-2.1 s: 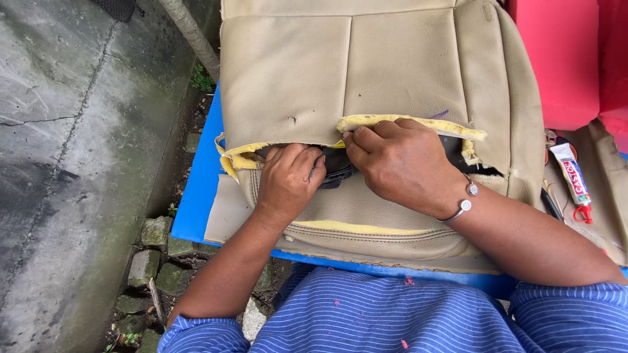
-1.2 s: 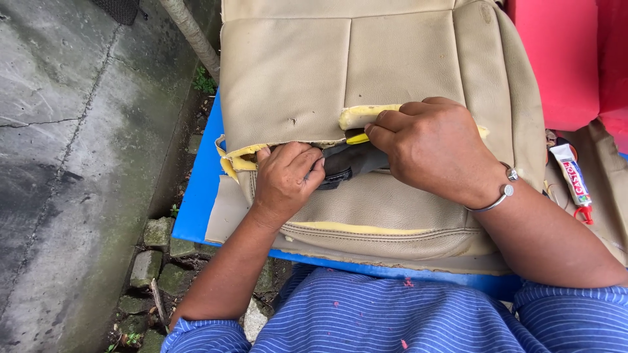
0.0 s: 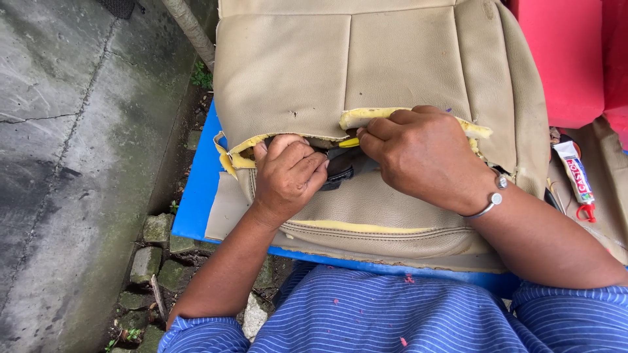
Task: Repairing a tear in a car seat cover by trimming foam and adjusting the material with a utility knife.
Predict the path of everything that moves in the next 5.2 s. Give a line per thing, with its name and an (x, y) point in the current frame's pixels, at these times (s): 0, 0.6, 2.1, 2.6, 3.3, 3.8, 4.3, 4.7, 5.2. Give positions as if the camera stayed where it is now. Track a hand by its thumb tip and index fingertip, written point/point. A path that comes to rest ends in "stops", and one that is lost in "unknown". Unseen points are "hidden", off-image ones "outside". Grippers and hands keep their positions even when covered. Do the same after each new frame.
yellow utility knife: (350, 142) (349, 145) (359, 141) (356, 144) (353, 149) (370, 67) (363, 109) (352, 113) (346, 120)
beige leather car seat cover: (380, 117) (380, 117) (381, 118) (380, 118) (377, 116) (378, 89) (376, 95) stops
left hand: (324, 157)/(324, 158) (325, 160)/(321, 165) (332, 168)/(322, 158) (332, 163)/(330, 162) (330, 162)/(328, 165) (328, 94)/(327, 91) (330, 129)/(321, 116) (331, 136)/(328, 129) (331, 137)/(326, 136)
right hand: (381, 147)/(369, 141) (376, 144)/(360, 136) (398, 138)/(383, 139) (388, 143)/(375, 140) (384, 154)/(368, 149) (387, 70)/(388, 63) (389, 104)/(383, 107) (384, 114)/(365, 108) (372, 122)/(358, 120)

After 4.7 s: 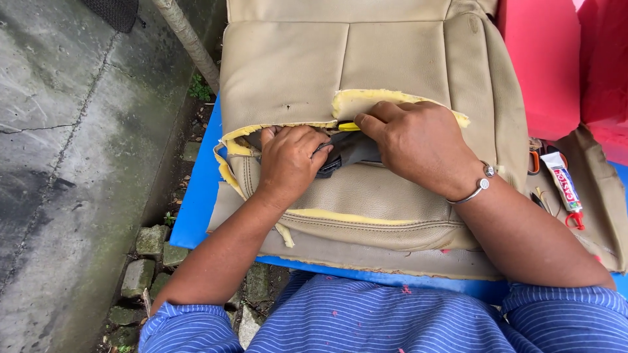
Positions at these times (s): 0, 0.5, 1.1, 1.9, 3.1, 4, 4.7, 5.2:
yellow utility knife: (350, 126) (344, 133) (359, 131) (356, 133) (348, 137) (353, 136) (345, 140) (365, 131)
left hand: (330, 148)/(326, 141) (329, 149)/(325, 148) (328, 150)/(325, 146) (326, 156)/(325, 137) (327, 159)/(330, 133) (328, 160)/(330, 131) (330, 161)/(333, 130) (327, 121)/(331, 128)
right hand: (381, 127)/(363, 121) (369, 135)/(356, 133) (391, 132)/(377, 132) (386, 128)/(371, 136) (374, 140)/(362, 138) (379, 140)/(367, 138) (367, 145)/(360, 142) (397, 127)/(385, 131)

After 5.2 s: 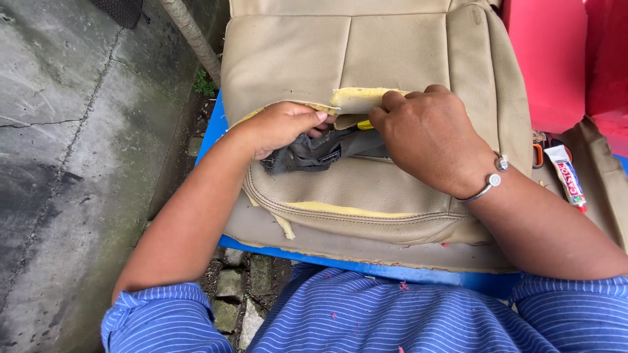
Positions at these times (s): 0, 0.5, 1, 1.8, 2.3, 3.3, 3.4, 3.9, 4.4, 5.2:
yellow utility knife: (365, 125) (375, 108) (385, 95) (384, 82) (378, 94) (369, 125) (370, 123) (368, 128) (359, 132) (354, 136)
left hand: (328, 115)/(332, 122) (329, 152)/(329, 131) (332, 147)/(333, 105) (331, 116)/(328, 92) (333, 123)/(325, 115) (345, 159)/(344, 146) (351, 151)/(337, 132) (339, 157)/(340, 151) (335, 158)/(339, 141) (333, 156)/(339, 151)
right hand: (396, 120)/(385, 124) (410, 111)/(395, 112) (402, 97)/(395, 93) (397, 89)/(396, 79) (391, 104)/(389, 92) (384, 128)/(382, 123) (383, 125)/(383, 121) (384, 128)/(383, 127) (381, 130)/(376, 135) (382, 133)/(372, 139)

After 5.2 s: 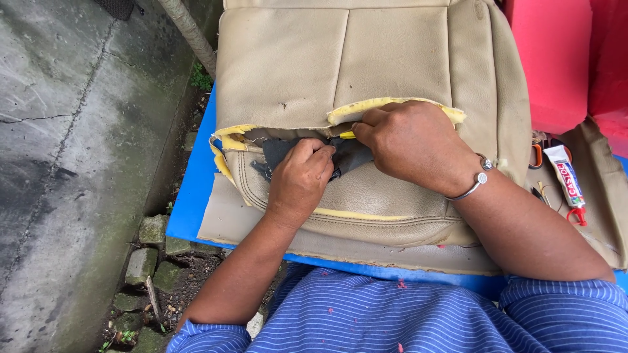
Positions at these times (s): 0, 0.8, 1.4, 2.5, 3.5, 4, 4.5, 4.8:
yellow utility knife: (348, 134) (349, 134) (343, 139) (349, 138) (350, 139) (352, 140) (361, 132) (356, 139)
right hand: (377, 132)/(367, 138) (380, 133)/(370, 139) (368, 139)/(362, 143) (378, 137)/(366, 140) (382, 140)/(371, 143) (385, 139)/(375, 143) (400, 132)/(384, 135) (390, 135)/(375, 140)

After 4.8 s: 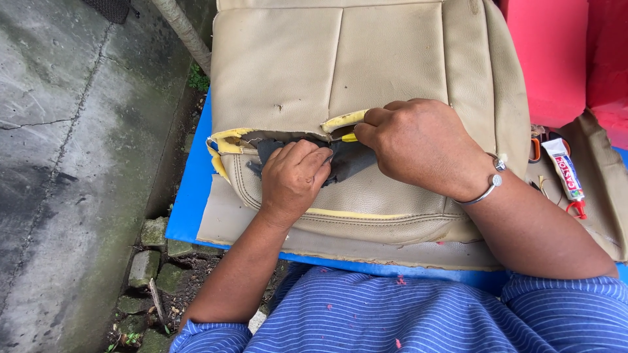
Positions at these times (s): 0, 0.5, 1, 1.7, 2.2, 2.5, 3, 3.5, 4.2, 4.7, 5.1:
yellow utility knife: (350, 137) (346, 139) (357, 137) (345, 144) (364, 133) (357, 138) (345, 145) (363, 137) (351, 144) (364, 140) (372, 124)
left hand: (331, 157)/(329, 152) (331, 159)/(329, 153) (331, 159)/(329, 154) (332, 159)/(329, 156) (336, 158)/(330, 148) (336, 160)/(334, 157) (335, 160)/(332, 158) (339, 160)/(335, 150) (335, 160)/(337, 160) (333, 159)/(336, 161) (332, 128)/(340, 155)
right hand: (385, 133)/(369, 139) (378, 138)/(365, 143) (396, 136)/(381, 137) (376, 142)/(366, 148) (398, 132)/(387, 135) (391, 134)/(380, 141) (374, 144)/(367, 152) (401, 132)/(385, 137) (384, 143)/(376, 148) (396, 136)/(386, 141) (406, 124)/(392, 123)

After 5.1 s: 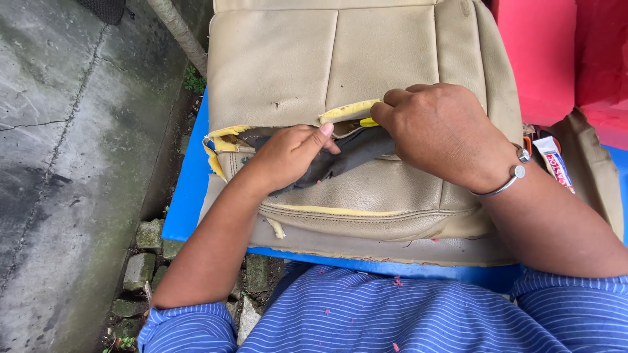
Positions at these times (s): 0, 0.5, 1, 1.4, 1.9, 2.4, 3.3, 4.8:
yellow utility knife: (369, 122) (378, 115) (375, 125) (375, 122) (373, 127) (369, 131) (366, 134) (354, 134)
left hand: (330, 126)/(338, 153) (328, 116)/(338, 126) (350, 156)/(348, 123) (345, 153)/(337, 133) (350, 161)/(342, 119) (352, 160)/(341, 124) (348, 164)/(341, 126) (350, 164)/(337, 117)
right hand: (403, 121)/(390, 121) (412, 118)/(402, 116) (417, 126)/(396, 123) (412, 124)/(398, 123) (411, 129)/(392, 125) (401, 135)/(389, 134) (392, 131)/(386, 139) (376, 135)/(372, 140)

